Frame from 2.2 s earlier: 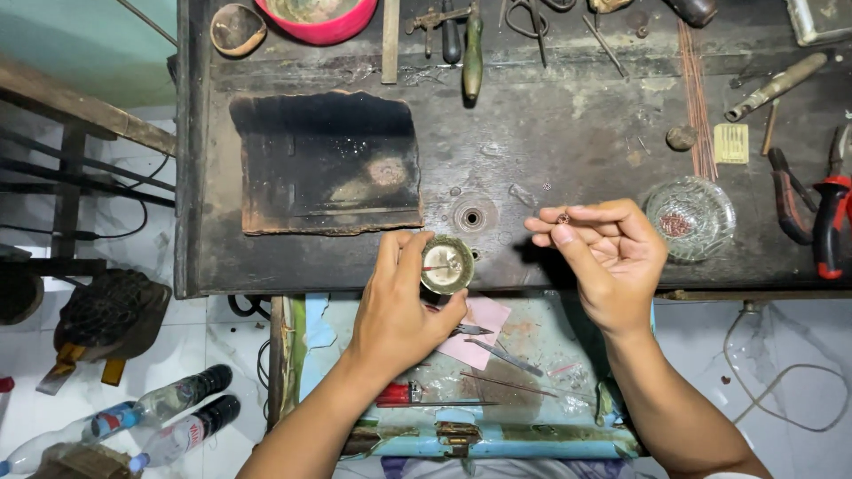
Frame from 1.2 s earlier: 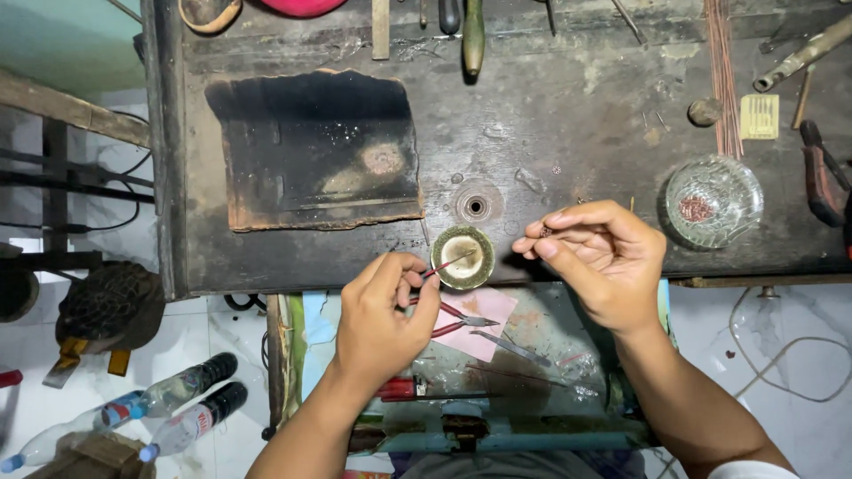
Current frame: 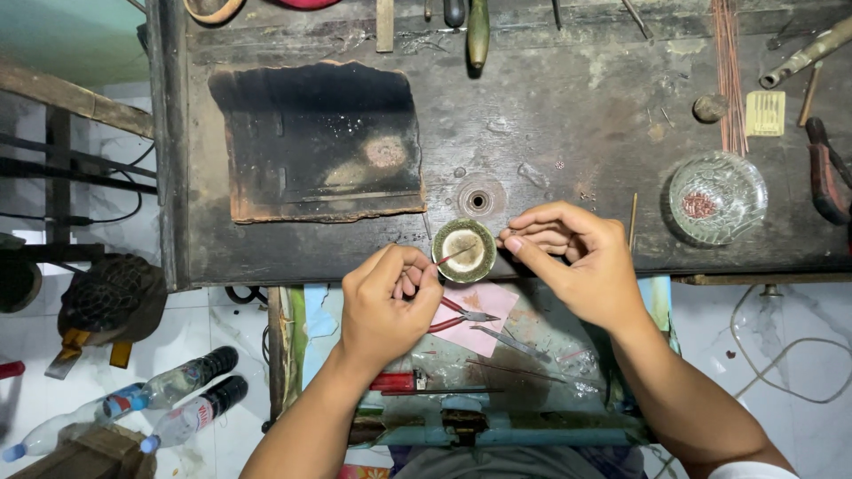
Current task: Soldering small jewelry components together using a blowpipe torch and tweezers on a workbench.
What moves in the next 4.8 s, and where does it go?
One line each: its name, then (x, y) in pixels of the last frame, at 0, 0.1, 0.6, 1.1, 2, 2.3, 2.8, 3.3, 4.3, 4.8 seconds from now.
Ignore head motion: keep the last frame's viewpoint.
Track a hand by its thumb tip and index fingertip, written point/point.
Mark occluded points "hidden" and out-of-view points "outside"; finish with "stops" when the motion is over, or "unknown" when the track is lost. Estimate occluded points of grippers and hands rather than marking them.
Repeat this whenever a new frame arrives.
thin red-handled brush: (453, 255) (452, 255) (452, 255) (451, 255) (452, 257) (453, 256) (452, 254) (454, 260) (457, 289) (459, 288)
tiny copper jewelry piece: (503, 236) (503, 237) (504, 238) (504, 237) (503, 238) (504, 238) (504, 239) (503, 238) (496, 275) (495, 276)
left hand: (430, 266)/(429, 274) (430, 267)/(429, 275) (428, 267)/(427, 275) (425, 266)/(425, 272) (428, 268)/(428, 278) (426, 268)/(427, 275) (426, 265)/(426, 272) (430, 271)/(430, 280) (438, 293)/(435, 303) (439, 293)/(438, 302)
right hand: (513, 243)/(514, 224) (513, 244)/(514, 225) (513, 245)/(514, 226) (512, 245)/(515, 225) (512, 245)/(514, 226) (512, 245)/(515, 225) (512, 246)/(515, 226) (512, 245)/(514, 226) (496, 281)/(501, 269) (495, 284)/(501, 270)

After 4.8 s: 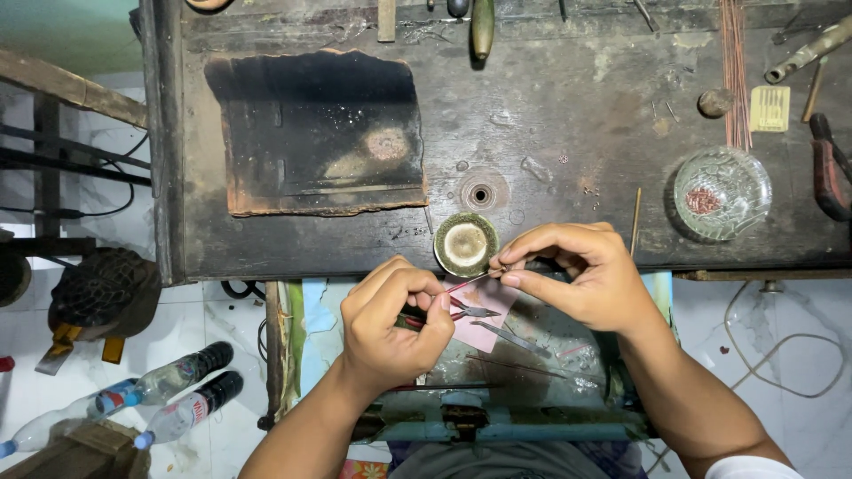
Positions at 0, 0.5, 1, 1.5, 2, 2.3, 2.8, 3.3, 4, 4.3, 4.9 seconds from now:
thin red-handled brush: (463, 283) (462, 284) (462, 283) (463, 284) (462, 285) (462, 284) (453, 255) (455, 258) (462, 284) stops
tiny copper jewelry piece: (499, 271) (498, 272) (500, 271) (500, 272) (500, 272) (500, 271) (521, 246) (523, 245) (511, 260) (507, 264) (505, 266)
left hand: (443, 288)/(442, 297) (443, 288)/(442, 297) (444, 287)/(443, 297) (443, 289)/(442, 298) (444, 288)/(443, 297) (444, 290)/(441, 296) (431, 264)/(430, 272) (436, 267)/(436, 277) (444, 288)/(443, 297) stops
right hand: (499, 279)/(505, 265) (498, 279)/(505, 265) (501, 279)/(506, 263) (499, 281)/(501, 265) (499, 283)/(498, 266) (501, 281)/(500, 264) (518, 259)/(518, 239) (516, 255)/(520, 236) (507, 269)/(511, 254) stops

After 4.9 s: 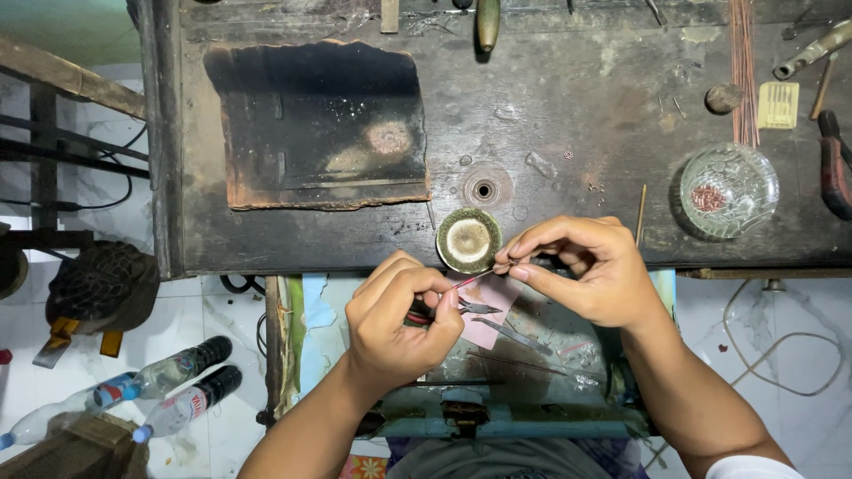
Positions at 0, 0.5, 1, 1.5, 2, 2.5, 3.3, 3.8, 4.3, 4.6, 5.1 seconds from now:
thin red-handled brush: (469, 279) (469, 280) (457, 264) (457, 248) (459, 253) (458, 262) (470, 277) stops
tiny copper jewelry piece: (510, 262) (512, 263) (515, 252) (530, 233) (527, 236) (526, 238) (513, 256) stops
left hand: (453, 282)/(452, 291) (452, 283)/(452, 289) (436, 268)/(436, 279) (435, 260)/(434, 268) (438, 263)/(435, 272) (440, 266)/(440, 277) (453, 280)/(452, 289) stops
right hand: (508, 269)/(513, 257) (509, 272)/(513, 257) (514, 260)/(515, 245) (529, 244)/(533, 224) (523, 247)/(526, 228) (519, 249)/(523, 230) (510, 266)/(514, 253) (509, 266)/(515, 256) (509, 267)/(514, 255) stops

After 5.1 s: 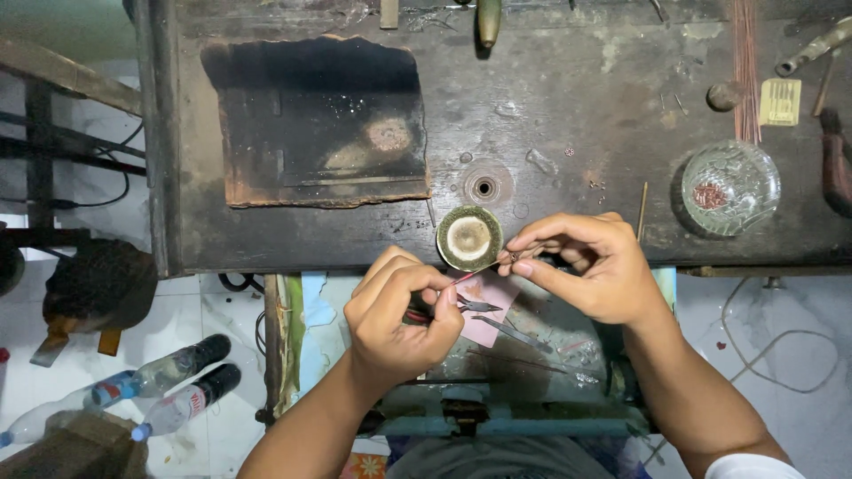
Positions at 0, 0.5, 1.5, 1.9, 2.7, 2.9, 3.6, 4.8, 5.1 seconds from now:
thin red-handled brush: (469, 277) (460, 256) (456, 265) (468, 276) (471, 275) (471, 276) (463, 257) (448, 256) (442, 257)
tiny copper jewelry piece: (514, 257) (516, 248) (520, 247) (516, 254) (515, 255) (514, 255) (511, 237) (391, 129) (391, 133)
left hand: (452, 281)/(450, 288) (439, 262)/(437, 275) (440, 268)/(440, 279) (452, 281)/(452, 287) (456, 279)/(453, 285) (457, 279)/(455, 286) (438, 261)/(429, 255) (509, 360)/(482, 358) (513, 384)/(482, 363)
right hand: (512, 266)/(511, 248) (515, 259)/(512, 243) (515, 258)/(517, 240) (514, 263)/(515, 245) (512, 264)/(512, 249) (512, 266)/(512, 250) (512, 250)/(512, 233) (387, 153)/(392, 134) (458, 293)/(439, 192)

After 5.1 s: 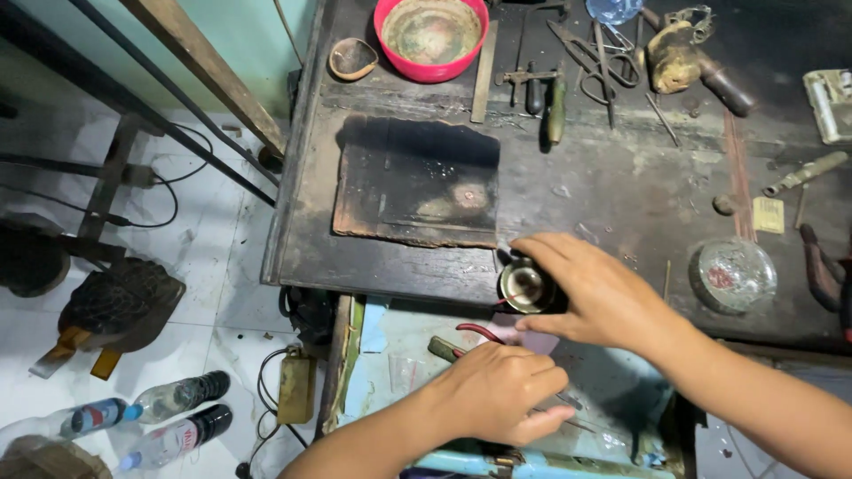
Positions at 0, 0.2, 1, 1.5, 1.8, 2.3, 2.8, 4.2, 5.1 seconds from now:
small green ceramic bowl: (527, 285) (527, 281) (633, 171) stops
thin red-handled brush: (509, 297) (514, 294) (614, 170) stops
blue-lined workbench drawer: (506, 389) (506, 389) (516, 359) stops
red lighter: (447, 335) (447, 335) (447, 335) (447, 335) (447, 335) (447, 335) (447, 335) (491, 260) (433, 345)
metal blowpipe torch: hidden hidden hidden hidden hidden (199, 323) (357, 348) (524, 343) (480, 316)
left hand: (568, 412)/(539, 392) (540, 478)/(544, 433) (526, 397)/(497, 375) (203, 166)/(203, 153) (249, 188)/(251, 177) (243, 366)/(255, 376) (408, 385)/(417, 377) (489, 237)/(504, 265) (493, 374)/(482, 349)
right hand: (519, 329)/(514, 243) (531, 316)/(520, 243) (616, 194)/(651, 126) (639, 266)/(655, 221) (572, 363)/(570, 330) (425, 466)/(398, 390) (463, 434)/(439, 433) (518, 425)/(541, 357) (482, 405)/(490, 325)

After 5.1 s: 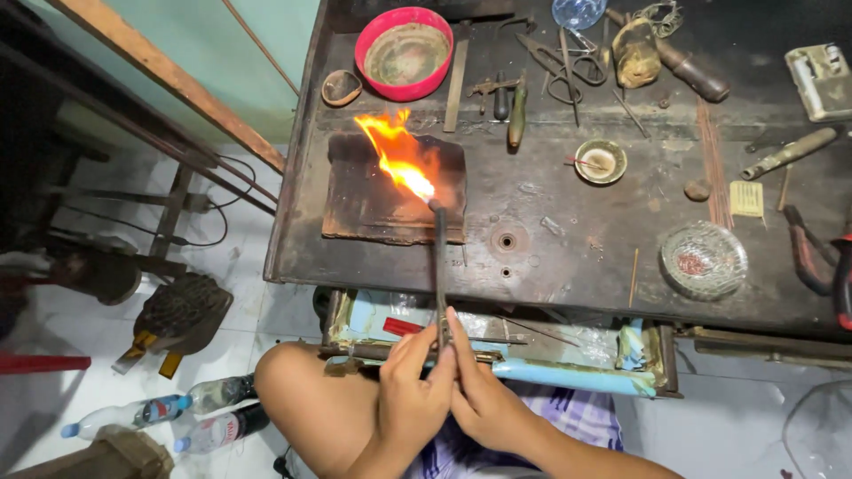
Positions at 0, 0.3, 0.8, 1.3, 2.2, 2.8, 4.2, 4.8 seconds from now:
metal blowpipe torch: (442, 299) (404, 286) stops
left hand: (449, 350)/(444, 329) (404, 332)/(389, 297) (402, 339)/(394, 308) (395, 332)/(391, 301) (398, 332)/(397, 298) stops
right hand: (446, 381)/(454, 309) (478, 367)/(469, 312) (529, 316)/(523, 303) (539, 307)/(533, 301) (537, 305)/(533, 298) stops

